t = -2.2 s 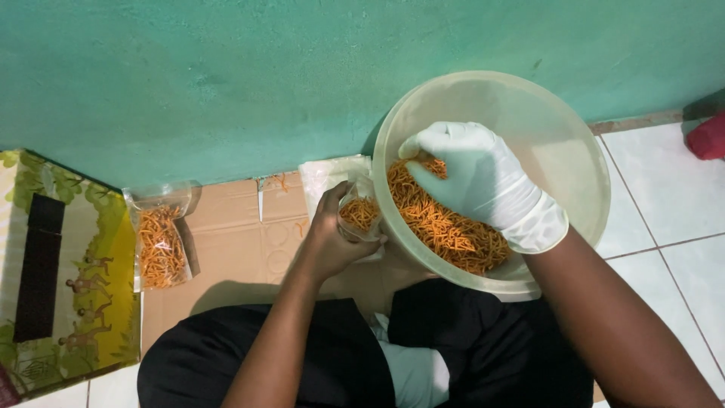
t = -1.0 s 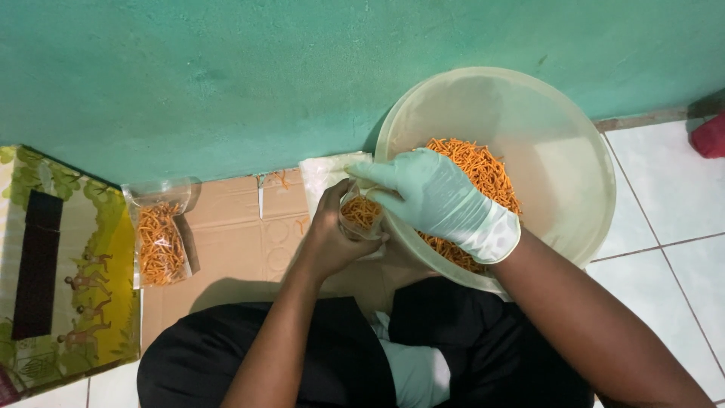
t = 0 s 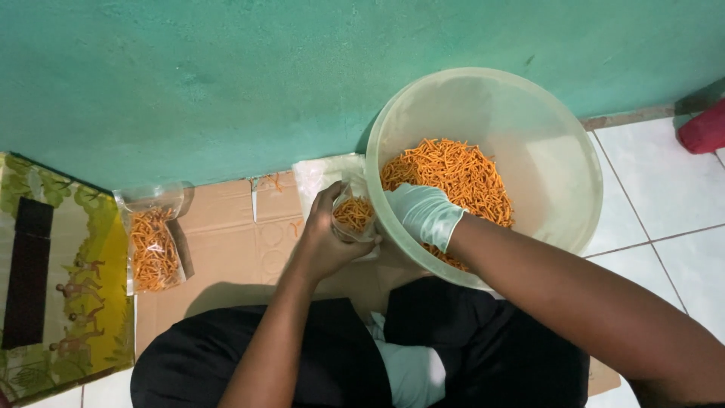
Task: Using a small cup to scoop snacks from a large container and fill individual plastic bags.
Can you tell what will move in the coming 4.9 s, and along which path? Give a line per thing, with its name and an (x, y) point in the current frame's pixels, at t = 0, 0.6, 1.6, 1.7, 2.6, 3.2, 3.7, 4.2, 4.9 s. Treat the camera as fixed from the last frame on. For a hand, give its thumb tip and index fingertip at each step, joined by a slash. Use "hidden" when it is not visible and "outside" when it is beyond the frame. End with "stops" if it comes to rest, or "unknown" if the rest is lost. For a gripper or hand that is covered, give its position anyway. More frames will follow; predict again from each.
handful of orange snack sticks: hidden hidden (420, 154) (420, 150) (361, 188) hidden hidden hidden hidden
handful of orange snack sticks: hidden hidden hidden hidden hidden hidden hidden (395, 198) (405, 147)
right hand: (379, 234)/(381, 204) (391, 227)/(401, 216) (413, 169)/(405, 163) (419, 162)/(409, 154) (361, 196)/(339, 171) (391, 188)/(388, 168) (395, 232)/(393, 217) (392, 208)/(396, 208) (393, 147)/(404, 153)

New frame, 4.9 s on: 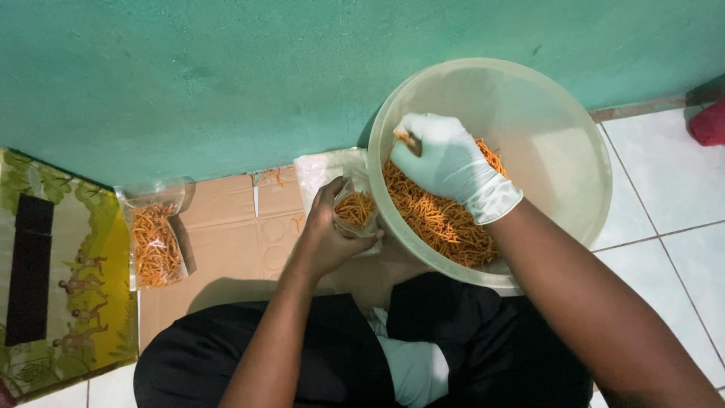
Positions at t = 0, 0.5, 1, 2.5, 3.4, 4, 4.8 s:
clear plastic bag of snack sticks: (355, 209) (355, 207) (355, 207) (355, 208) (356, 209) (352, 208) (324, 201)
handful of orange snack sticks: (407, 141) (378, 168) hidden hidden hidden hidden hidden
left hand: (374, 238)/(346, 180) (376, 236)/(347, 179) (376, 237)/(347, 178) (375, 239)/(347, 181) (377, 237)/(348, 182) (376, 237)/(345, 181) (365, 223)/(302, 184)
right hand: (394, 141)/(406, 147) (367, 173)/(388, 178) (362, 180)/(359, 179) (386, 211)/(393, 207) (417, 123)/(414, 134) (364, 185)/(363, 179) (331, 253)/(360, 209)

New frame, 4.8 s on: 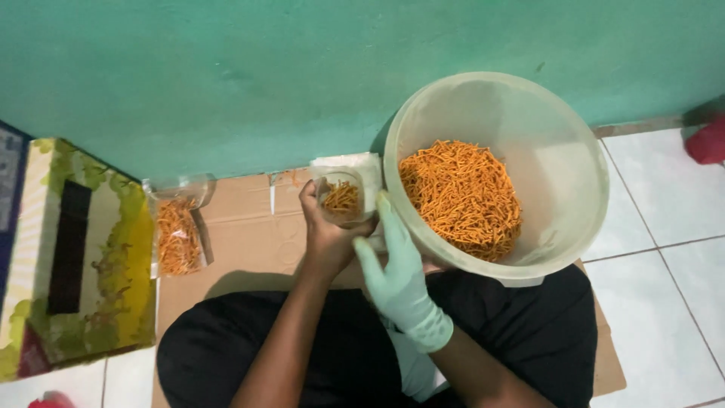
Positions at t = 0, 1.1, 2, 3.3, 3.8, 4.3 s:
clear plastic bag of snack sticks: (341, 198) (339, 203) (339, 225) (330, 211) (327, 212) (335, 213)
left hand: (379, 219)/(320, 183) (328, 211)/(321, 178) (339, 216)/(330, 204) (366, 250)/(339, 192) (353, 244)/(331, 194) (358, 250)/(342, 196)
right hand: (350, 243)/(378, 204) (368, 193)/(366, 181) (356, 206)/(356, 196) (366, 203)/(370, 174) (315, 241)/(331, 198) (337, 262)/(330, 226)

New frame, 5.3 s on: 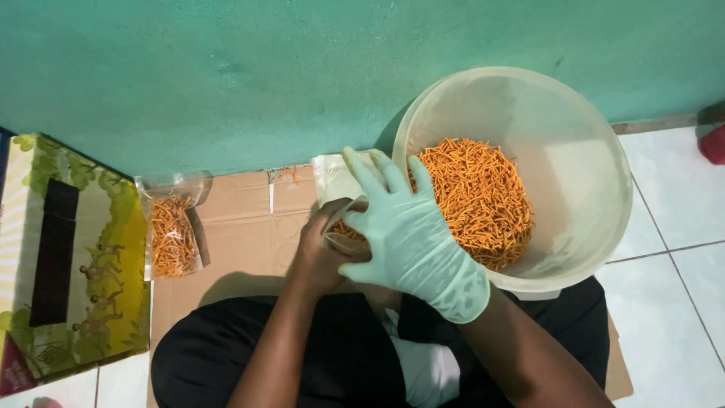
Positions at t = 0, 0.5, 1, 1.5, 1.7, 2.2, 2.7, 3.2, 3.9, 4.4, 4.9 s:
clear plastic bag of snack sticks: (342, 229) (340, 215) (333, 215) (331, 224) (331, 227) (335, 230) (336, 231) (335, 234) (338, 234) (342, 231) (341, 227)
left hand: (370, 256)/(362, 207) (371, 241)/(355, 195) (357, 235)/(340, 192) (349, 227)/(336, 195) (341, 225)/(332, 200) (345, 222)/(335, 203) (345, 223)/(336, 207) (348, 225)/(339, 207) (351, 218)/(343, 208) (344, 216)/(335, 210) (326, 212)/(323, 207)
right hand: (351, 267)/(348, 215) (352, 239)/(378, 165) (341, 246)/(403, 168) (360, 211)/(363, 188) (359, 207)/(358, 195) (367, 206)/(363, 206) (365, 208)/(363, 206) (347, 219)/(350, 209) (356, 212)/(353, 207) (367, 209)/(361, 210) (370, 203)/(368, 199)

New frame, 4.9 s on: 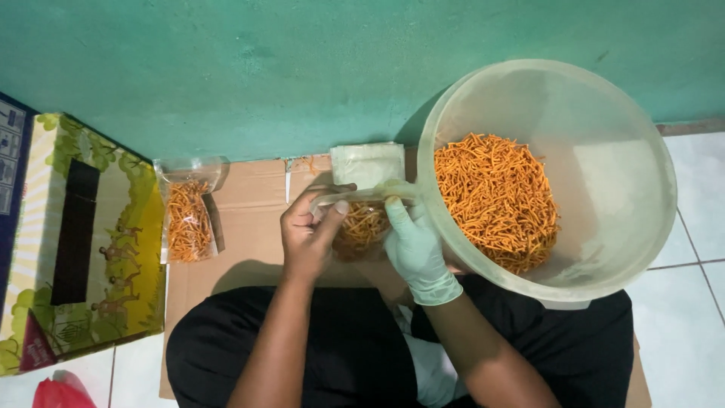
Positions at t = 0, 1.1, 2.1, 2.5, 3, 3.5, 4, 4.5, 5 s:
clear plastic bag of snack sticks: (360, 222) (359, 228) (363, 221) (362, 221) (358, 210) (342, 195) (329, 196) (271, 193) (269, 193)
left hand: (346, 206)/(342, 200) (367, 217)/(355, 208) (332, 207)/(337, 199) (331, 202)/(335, 197) (378, 241)/(353, 191) (361, 201)/(331, 178) (337, 208)/(315, 169) (294, 206)/(268, 162) (287, 216)/(267, 168)
right hand: (392, 198)/(390, 194) (370, 214)/(374, 206) (389, 204)/(387, 202) (384, 205)/(383, 201) (377, 193)/(388, 181) (363, 222)/(383, 175) (357, 209)/(372, 172) (315, 211)/(330, 168) (299, 218)/(313, 173)

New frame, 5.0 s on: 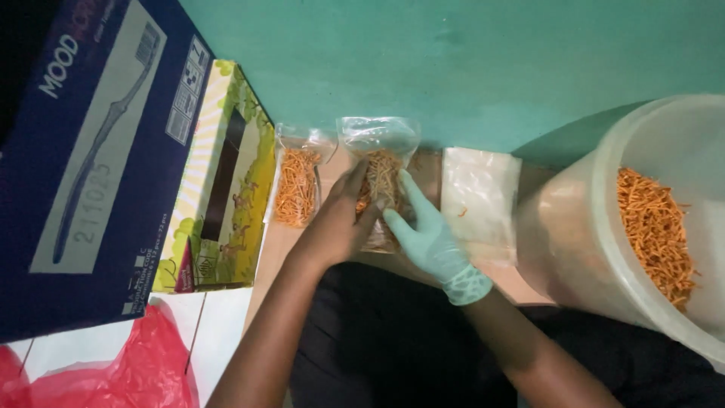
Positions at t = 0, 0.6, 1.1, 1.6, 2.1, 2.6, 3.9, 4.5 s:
clear plastic bag of snack sticks: (379, 181) (403, 194) (401, 191) (338, 187) stops
single orange snack stick: (462, 212) (462, 212) (462, 212) (462, 212) hidden hidden (440, 212) (435, 186)
left hand: (380, 207)/(365, 160) (394, 214)/(393, 184) (384, 213)/(387, 179) (415, 217)/(416, 178) (420, 236)/(418, 198) (425, 247)/(422, 206) (400, 203)/(399, 207) (417, 209)/(420, 203)
right hand: (384, 212)/(401, 172) (398, 218)/(416, 186) (398, 217)/(414, 191) (420, 224)/(422, 183) (435, 224)/(431, 195) (434, 223)/(429, 219) (428, 220)/(432, 217) (436, 216)/(429, 198)

